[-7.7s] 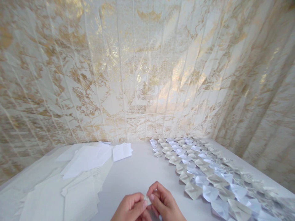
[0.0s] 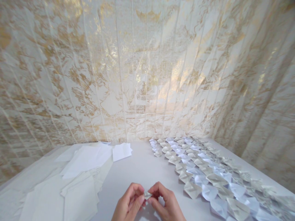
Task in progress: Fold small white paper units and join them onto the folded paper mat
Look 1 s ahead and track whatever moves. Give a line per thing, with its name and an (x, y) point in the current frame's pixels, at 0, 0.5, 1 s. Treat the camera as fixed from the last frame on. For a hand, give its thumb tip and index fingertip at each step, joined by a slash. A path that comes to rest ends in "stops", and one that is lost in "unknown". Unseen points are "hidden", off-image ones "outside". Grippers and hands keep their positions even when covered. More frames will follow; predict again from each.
left hand: (144, 194)/(144, 195) (147, 200)/(142, 202) (146, 200)/(144, 206)

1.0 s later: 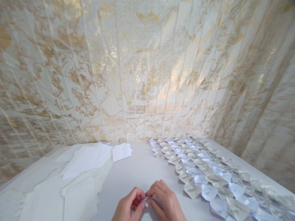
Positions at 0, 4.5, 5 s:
right hand: (150, 197)/(147, 200) (155, 209)/(144, 193) (155, 206)/(145, 193)

